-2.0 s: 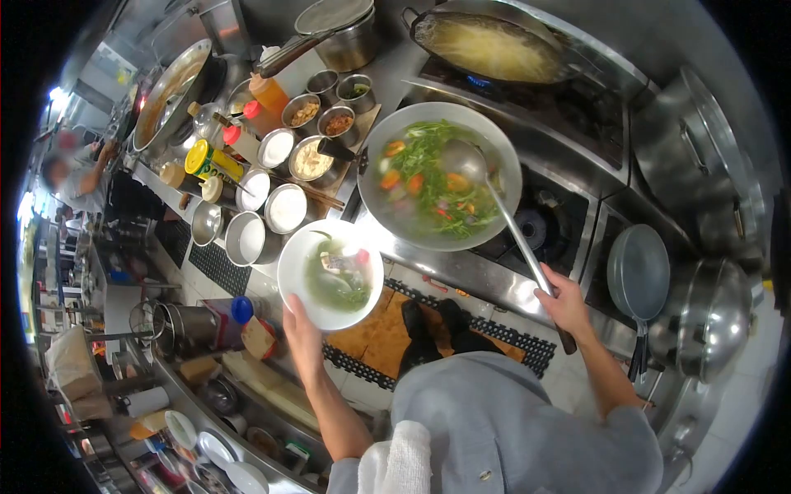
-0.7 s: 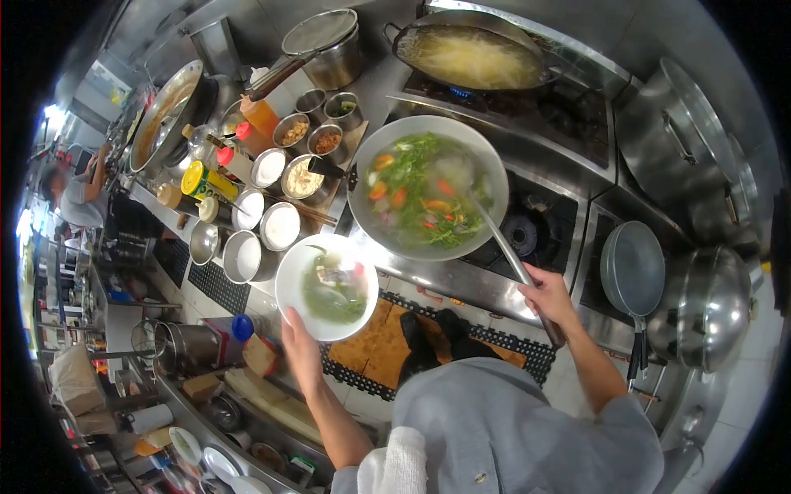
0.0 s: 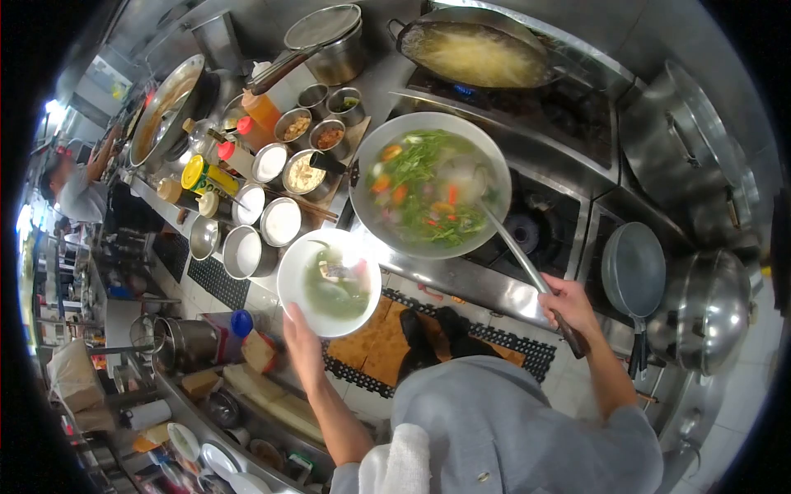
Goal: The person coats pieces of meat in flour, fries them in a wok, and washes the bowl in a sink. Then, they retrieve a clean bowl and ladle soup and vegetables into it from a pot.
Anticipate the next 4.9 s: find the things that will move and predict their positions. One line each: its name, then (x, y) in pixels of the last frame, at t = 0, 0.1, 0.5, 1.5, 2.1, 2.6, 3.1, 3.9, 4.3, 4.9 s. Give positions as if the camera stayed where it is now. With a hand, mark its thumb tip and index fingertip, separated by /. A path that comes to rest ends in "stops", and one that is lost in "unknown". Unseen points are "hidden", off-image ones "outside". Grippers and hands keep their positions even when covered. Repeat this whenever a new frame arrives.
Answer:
white soup bowl: (329, 282) (329, 282) (329, 285) (331, 285) (331, 289) (330, 288) (356, 258) (402, 208) (399, 213) (374, 235)
long steel ladle with dark handle: (509, 245) (506, 247) (496, 251) (528, 254) (512, 258) (521, 254) (557, 221) (519, 238) (505, 252) (530, 195)
left hand: (290, 303)/(298, 294) (290, 304)/(298, 295) (292, 306)/(298, 296) (294, 304)/(298, 294) (293, 310)/(299, 301) (293, 309)/(298, 298) (318, 276)/(323, 268) (362, 211)/(371, 211) (358, 215)/(369, 214) (333, 245)/(342, 239)
right hand: (541, 297)/(534, 274) (536, 299)/(531, 276) (529, 301)/(520, 282) (565, 304)/(556, 281) (560, 310)/(552, 281) (571, 298)/(557, 281) (619, 282)/(597, 262) (591, 313)/(569, 279) (571, 333)/(560, 293) (559, 264)/(561, 230)

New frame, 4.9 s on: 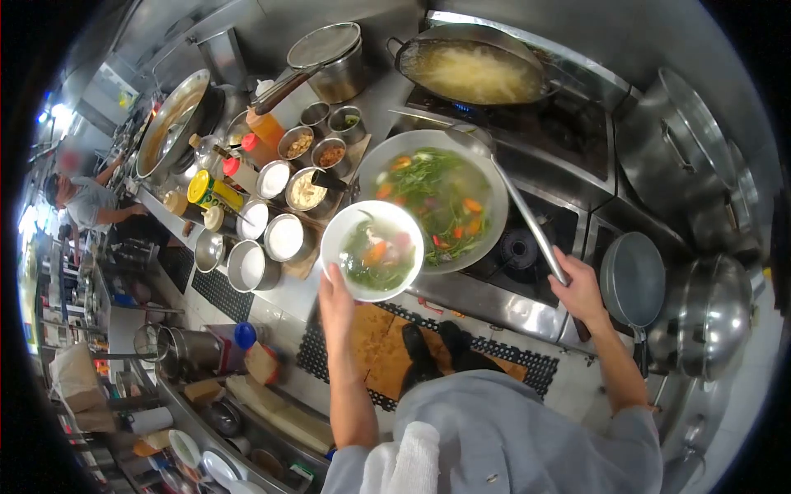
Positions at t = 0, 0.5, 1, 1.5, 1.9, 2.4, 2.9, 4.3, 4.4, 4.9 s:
white soup bowl: (372, 251) (345, 288) (333, 297) (328, 300) (329, 303) (335, 307) (342, 312) (303, 317) (299, 313) (293, 298)
long steel ladle with dark handle: (523, 210) (472, 201) (477, 223) (517, 227) (494, 223) (528, 236) (534, 233) (475, 263) (474, 263) (439, 245)
left hand: (333, 260)/(341, 254) (306, 304)/(310, 297) (297, 316)/(301, 307) (292, 319)/(302, 310) (292, 322)/(300, 314) (298, 326)/(307, 318) (304, 331)/(311, 323) (281, 337)/(289, 330) (278, 334)/(284, 327) (285, 323)/(289, 316)
right hand: (553, 277)/(555, 243) (511, 241)/(501, 215) (539, 267)/(521, 241) (578, 286)/(565, 256) (538, 281)/(536, 249) (563, 300)/(564, 271) (561, 293)/(564, 263) (515, 331)/(515, 301) (512, 332)/(512, 302) (474, 317)/(477, 287)

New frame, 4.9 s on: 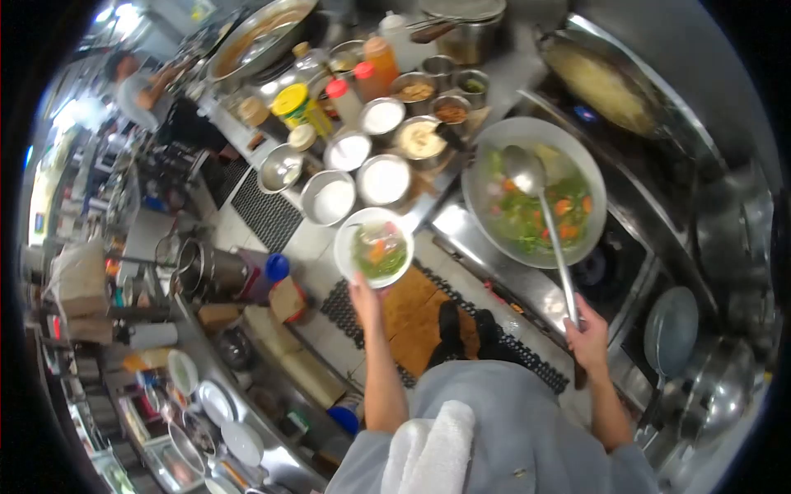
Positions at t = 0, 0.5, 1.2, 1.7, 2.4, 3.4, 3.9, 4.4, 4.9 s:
long steel ladle with dark handle: (552, 241) (549, 225) (572, 259) (587, 259) (594, 243) (586, 277) (584, 278) (592, 250) (579, 232)
right hand: (564, 320)/(574, 292) (558, 291)/(565, 264) (593, 290)/(582, 283) (608, 308)/(598, 289) (604, 318)/(613, 288) (600, 350)/(610, 321) (605, 329)/(598, 309) (595, 318)/(606, 290) (583, 278)/(591, 255)

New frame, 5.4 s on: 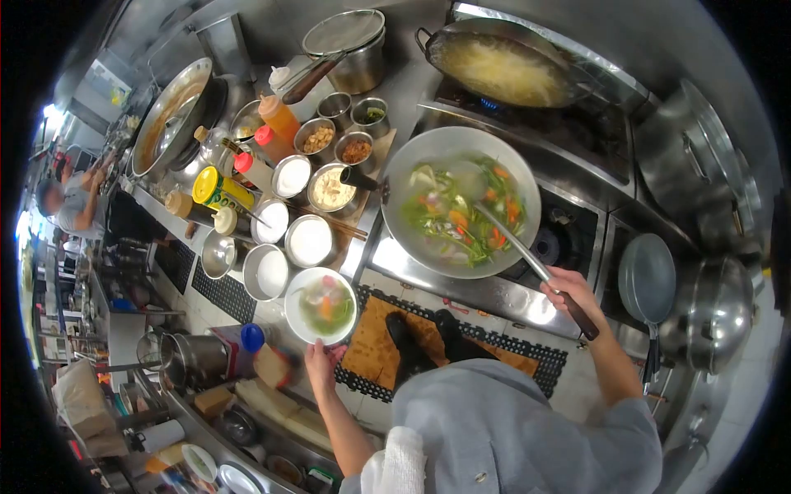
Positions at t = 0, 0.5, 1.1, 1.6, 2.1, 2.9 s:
long steel ladle with dark handle: (519, 248) (529, 251) (513, 238) (517, 244) (546, 253) (529, 252)
right hand: (551, 279)/(538, 266) (562, 288)/(552, 268) (542, 303)/(542, 271) (544, 307)/(545, 277) (573, 321)/(576, 288) (548, 322)/(554, 289)

